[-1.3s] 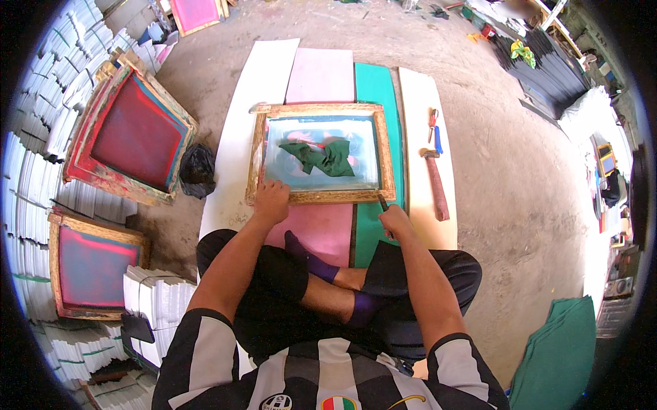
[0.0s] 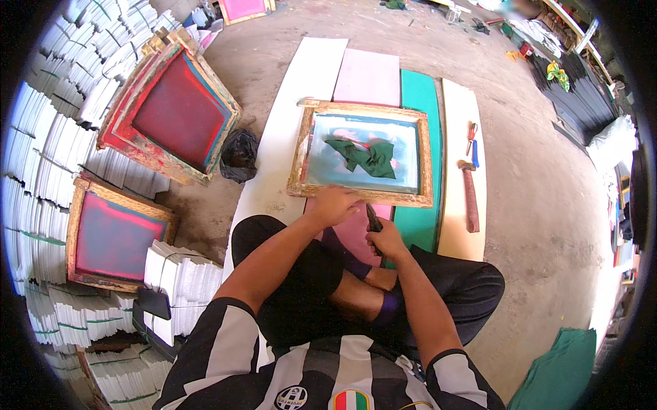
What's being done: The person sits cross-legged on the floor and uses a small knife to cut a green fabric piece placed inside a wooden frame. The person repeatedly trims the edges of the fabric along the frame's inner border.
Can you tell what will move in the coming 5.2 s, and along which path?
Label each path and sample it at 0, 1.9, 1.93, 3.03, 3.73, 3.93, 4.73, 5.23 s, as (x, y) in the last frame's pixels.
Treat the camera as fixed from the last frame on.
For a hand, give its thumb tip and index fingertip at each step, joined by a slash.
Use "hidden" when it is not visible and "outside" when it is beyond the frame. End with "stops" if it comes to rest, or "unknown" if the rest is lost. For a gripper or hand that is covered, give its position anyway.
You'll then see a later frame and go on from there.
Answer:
black pliers: (375, 224) (416, 217) (416, 216) (416, 217) (414, 214) (416, 216) (358, 217) (337, 216)
left hand: (355, 210)/(361, 198) (290, 200)/(289, 198) (292, 199)/(292, 197) (330, 198)/(330, 196) (333, 195)/(332, 193) (332, 196)/(331, 193) (342, 200)/(342, 196) (287, 192)/(287, 190)
right hand: (369, 235)/(370, 229) (408, 216)/(411, 222) (408, 216)/(411, 222) (412, 225)/(413, 225) (406, 221)/(409, 219) (405, 221)/(408, 219) (351, 227)/(352, 226) (330, 220)/(329, 217)

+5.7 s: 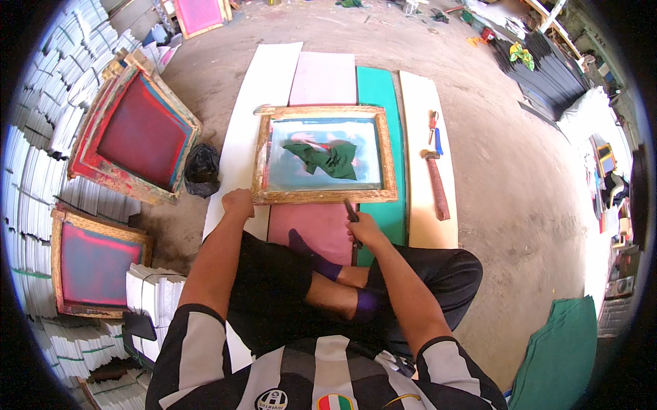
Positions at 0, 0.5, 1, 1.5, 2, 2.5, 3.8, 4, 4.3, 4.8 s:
black pliers: (353, 218) (383, 209) (385, 208) (383, 210) (335, 224) (325, 226) (385, 208) stops
left hand: (252, 215)/(245, 204) (292, 212)/(293, 197) (296, 206)/(297, 199) (296, 201)/(297, 198) (320, 212)/(324, 202) (284, 203)/(283, 201) (282, 201)/(282, 193) stops
right hand: (346, 223)/(349, 223) (376, 214)/(382, 219) (384, 217)/(386, 218) (375, 220)/(378, 218) (327, 232)/(330, 229) (321, 235)/(320, 232) (382, 214)/(383, 219) (385, 214)/(385, 218) (387, 214)/(387, 216) (379, 218)/(381, 217)

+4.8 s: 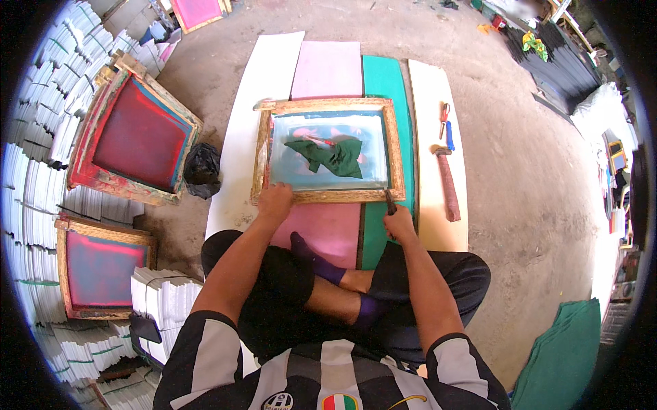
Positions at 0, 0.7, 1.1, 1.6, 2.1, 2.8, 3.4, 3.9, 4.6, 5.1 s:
black pliers: (391, 207) (310, 220) (286, 226) (308, 233) (321, 240) (379, 218) (386, 216) (391, 216) (387, 217) (383, 219)
left hand: (284, 198)/(285, 193) (283, 212)/(283, 209) (259, 209)/(259, 206) (239, 210)/(241, 206) (247, 219)/(242, 212) (275, 217)/(270, 206) (318, 217)/(317, 200) stops
right hand: (387, 216)/(389, 216) (309, 236)/(309, 233) (277, 238)/(280, 229) (299, 240)/(301, 234) (314, 247)/(315, 241) (371, 222)/(376, 224) (382, 219)/(389, 220) (385, 221)/(390, 224) (384, 224)/(386, 222) (370, 227)/(374, 223)

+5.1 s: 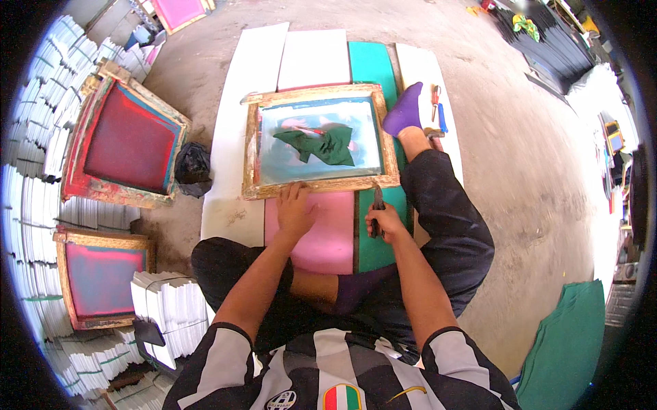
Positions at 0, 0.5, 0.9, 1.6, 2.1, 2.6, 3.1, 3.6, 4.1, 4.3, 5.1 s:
black pliers: (378, 206) (332, 227) (292, 229) (382, 203) (383, 199) (384, 201) (376, 205) (322, 221) (300, 226) (323, 220) (385, 200)
left hand: (315, 206)/(309, 190) (312, 212)/(312, 207) (256, 210)/(252, 210) (267, 216)/(260, 208) (315, 203)/(311, 192) (329, 197)/(327, 188) (334, 197)/(332, 187) (301, 205)/(306, 198) (248, 209)/(246, 210) (235, 213)/(233, 212) (314, 201)/(310, 190)
right hand: (365, 215)/(369, 211) (326, 239)/(327, 234) (287, 234)/(287, 234) (374, 206)/(380, 211) (379, 202)/(383, 207) (384, 205)/(384, 205) (365, 214)/(367, 210) (317, 233)/(317, 230) (291, 228)/(294, 228) (315, 222)/(317, 222) (377, 203)/(383, 205)

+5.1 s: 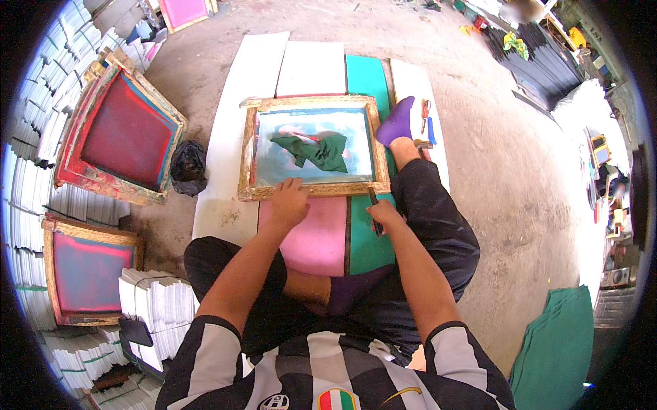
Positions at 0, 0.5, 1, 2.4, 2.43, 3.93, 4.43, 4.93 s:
black pliers: (375, 207) (377, 207) (378, 208) (362, 211) (359, 213) (319, 228) (372, 207) (374, 202)
left hand: (307, 205)/(304, 195) (322, 209)/(320, 200) (323, 206)/(321, 200) (330, 201)/(329, 192) (332, 202)/(332, 191) (233, 225)/(223, 217) (296, 203)/(295, 187) (312, 211)/(312, 187)
right hand: (367, 209)/(372, 212) (370, 212)/(374, 212) (374, 213)/(376, 216) (352, 221)/(355, 217) (349, 223)/(352, 218) (313, 229)/(309, 222) (366, 207)/(367, 209) (367, 204)/(369, 203)

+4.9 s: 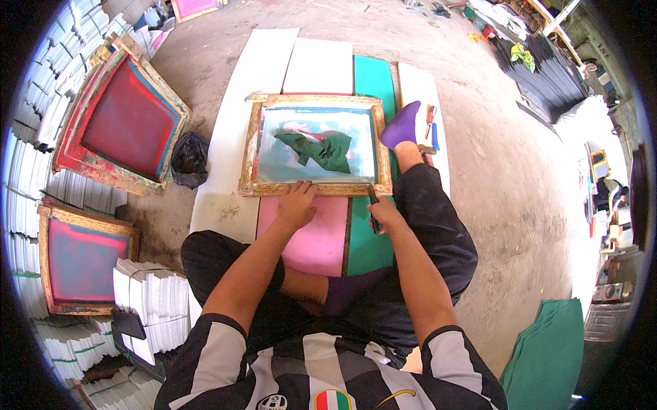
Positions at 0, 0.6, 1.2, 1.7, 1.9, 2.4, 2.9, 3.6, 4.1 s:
black pliers: (375, 204) (375, 206) (370, 209) (344, 217) (334, 222) (318, 224) (367, 213) stops
left hand: (313, 209)/(314, 186) (314, 206)/(316, 187) (313, 205)/(311, 187) (330, 204)/(333, 194) (318, 207)/(321, 199) (265, 206)/(261, 205) (228, 210)/(227, 207) (294, 200)/(288, 193) (315, 204)/(312, 186)
right hand: (368, 206)/(370, 205) (373, 214)/(374, 211) (361, 216)/(364, 211) (337, 229)/(339, 224) (327, 233)/(327, 226) (313, 223)/(309, 220) (359, 210)/(362, 211) (364, 213)/(365, 218) (355, 218)/(358, 216)

